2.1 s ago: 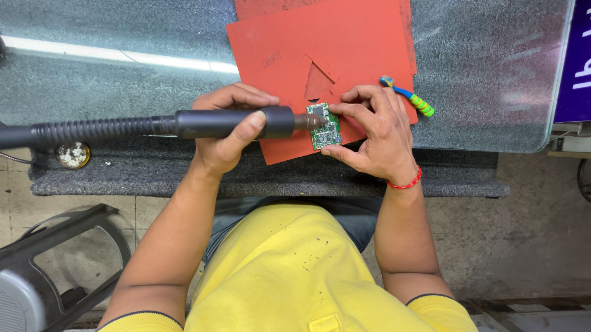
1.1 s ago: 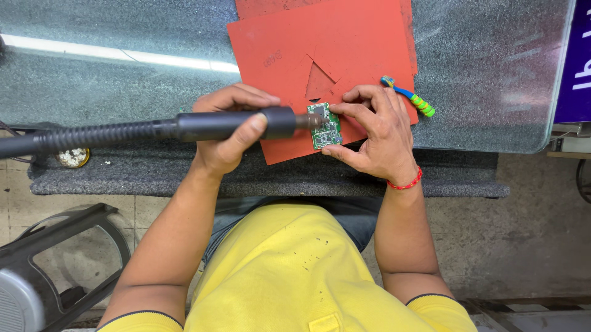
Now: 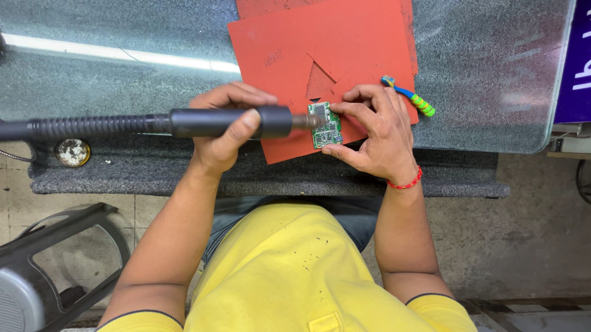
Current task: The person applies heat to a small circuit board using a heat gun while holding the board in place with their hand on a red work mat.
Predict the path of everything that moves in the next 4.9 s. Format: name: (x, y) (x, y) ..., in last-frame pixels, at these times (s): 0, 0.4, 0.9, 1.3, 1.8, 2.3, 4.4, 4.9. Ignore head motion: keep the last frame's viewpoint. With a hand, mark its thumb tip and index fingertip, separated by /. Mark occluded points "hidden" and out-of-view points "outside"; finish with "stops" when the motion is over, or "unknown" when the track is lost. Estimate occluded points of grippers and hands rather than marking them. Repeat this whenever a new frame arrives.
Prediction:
left hand: (254, 115)/(262, 103) (252, 105)/(257, 95) (260, 113)/(264, 103) (260, 115)/(266, 104) (256, 106)/(260, 96) (253, 104)/(257, 93) (253, 116)/(254, 101) (255, 112)/(255, 97)
right hand: (322, 150)/(336, 108) (321, 150)/(336, 108) (321, 151)/(335, 109) (321, 152)/(335, 110) (320, 149)/(335, 108) (320, 151)/(335, 109) outside unknown

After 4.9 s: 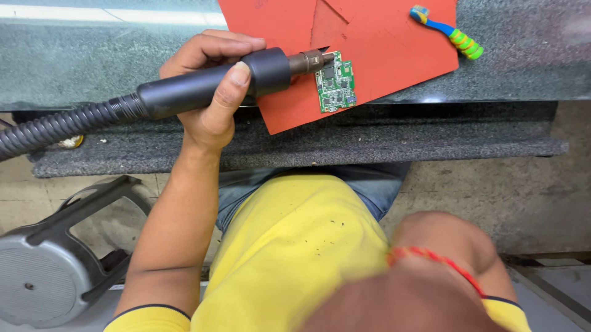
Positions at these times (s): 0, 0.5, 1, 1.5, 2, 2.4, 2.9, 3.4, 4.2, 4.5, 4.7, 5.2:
black heat gun with hose: (220, 84) (226, 101) (239, 94) (231, 94) (233, 92) (228, 100) (238, 101) (235, 94) (230, 99) (231, 101) (232, 96) (230, 86)
left hand: (245, 73)/(246, 53) (247, 85)/(251, 64) (261, 88)/(263, 69) (256, 83)/(258, 62) (249, 78)/(252, 59) (253, 90)/(259, 70) (259, 89)/(263, 69) (252, 82)/(255, 63) (255, 85)/(258, 67) (257, 89)/(260, 71) (252, 83)/(256, 64) (252, 77)/(253, 59)

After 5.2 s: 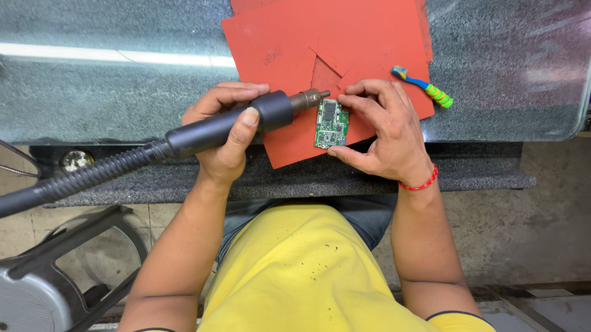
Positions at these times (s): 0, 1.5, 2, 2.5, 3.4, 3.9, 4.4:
black heat gun with hose: (235, 124) (236, 127) (238, 135) stops

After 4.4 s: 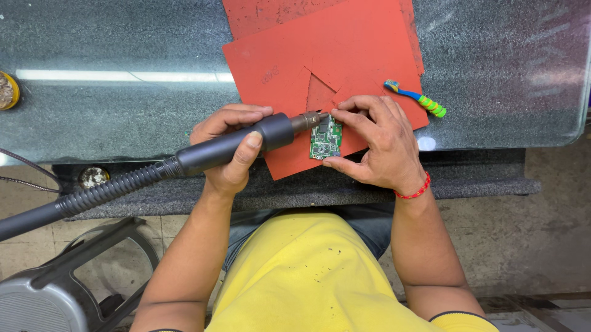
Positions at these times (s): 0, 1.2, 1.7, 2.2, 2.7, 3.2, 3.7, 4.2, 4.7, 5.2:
left hand: (258, 135)/(258, 117) (261, 143)/(263, 130) (267, 143)/(265, 126) (253, 135)/(255, 122) (253, 141)/(256, 130) (260, 138)/(260, 124) (255, 136)/(256, 123) (255, 137)/(257, 124) stops

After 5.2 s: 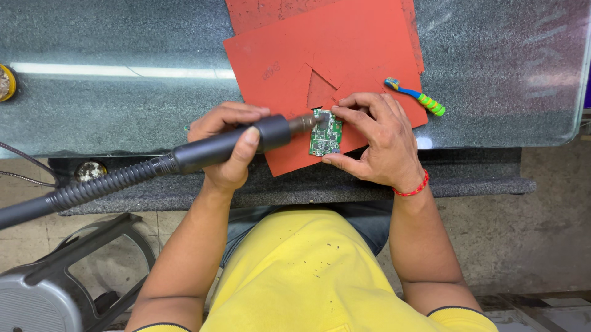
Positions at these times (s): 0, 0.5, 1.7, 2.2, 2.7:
right hand: (324, 160)/(336, 111) (326, 160)/(337, 112) (332, 172)/(345, 128) (325, 166)/(334, 116) (301, 129)/(313, 65)

